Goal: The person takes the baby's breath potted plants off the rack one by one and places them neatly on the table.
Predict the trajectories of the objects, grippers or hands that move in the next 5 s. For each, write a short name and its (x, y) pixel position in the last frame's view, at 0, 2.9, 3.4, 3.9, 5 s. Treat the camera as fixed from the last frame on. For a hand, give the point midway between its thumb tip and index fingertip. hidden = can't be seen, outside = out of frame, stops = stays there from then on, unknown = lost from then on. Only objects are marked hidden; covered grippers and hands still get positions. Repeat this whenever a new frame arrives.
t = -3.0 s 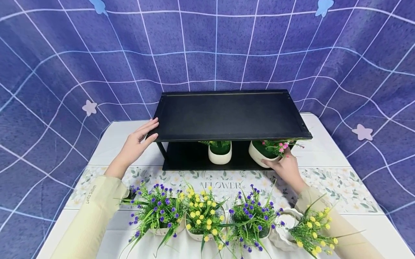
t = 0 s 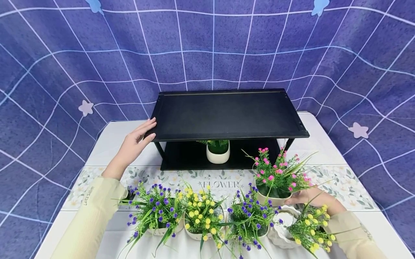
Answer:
yellow flower plant in sculpted white pot: (296, 227) (295, 227) (293, 219) hidden (292, 217)
right hand: (283, 201) (292, 222) (286, 221) unknown

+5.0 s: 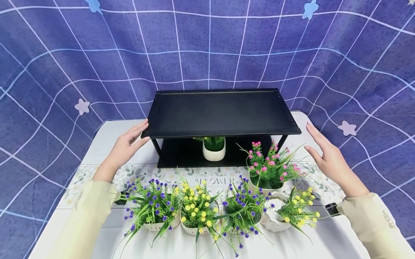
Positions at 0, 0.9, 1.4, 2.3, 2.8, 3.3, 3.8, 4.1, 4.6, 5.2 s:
left hand: (145, 130) (140, 140) (143, 145) (171, 146) (186, 147) (203, 148) (207, 152) stops
right hand: (301, 136) (288, 126) stops

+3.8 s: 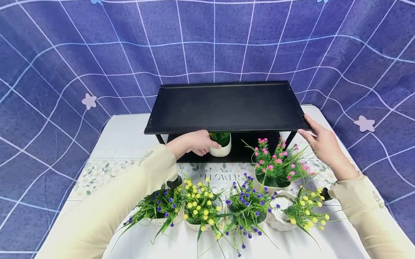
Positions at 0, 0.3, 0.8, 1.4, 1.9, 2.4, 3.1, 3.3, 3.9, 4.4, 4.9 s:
yellow flower plant in cream 'Life' pot: (220, 145) (222, 144) (222, 144) (222, 144) (220, 144) (217, 144) (210, 147) stops
left hand: (211, 148) (212, 150) (212, 146) (211, 148) (209, 149) (207, 151) (196, 154) (193, 154) (189, 156) (197, 147) (199, 145)

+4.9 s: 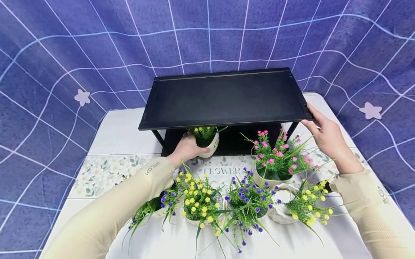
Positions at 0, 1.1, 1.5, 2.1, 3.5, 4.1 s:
yellow flower plant in cream 'Life' pot: (206, 141) (207, 142) (202, 144) (194, 146) (181, 154) (174, 153)
left hand: (197, 140) (197, 140) (192, 143) (183, 146) (165, 153) (153, 152)

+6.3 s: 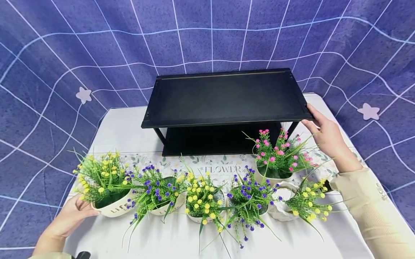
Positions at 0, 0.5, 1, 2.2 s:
yellow flower plant in cream 'Life' pot: hidden (120, 178) (138, 167) hidden

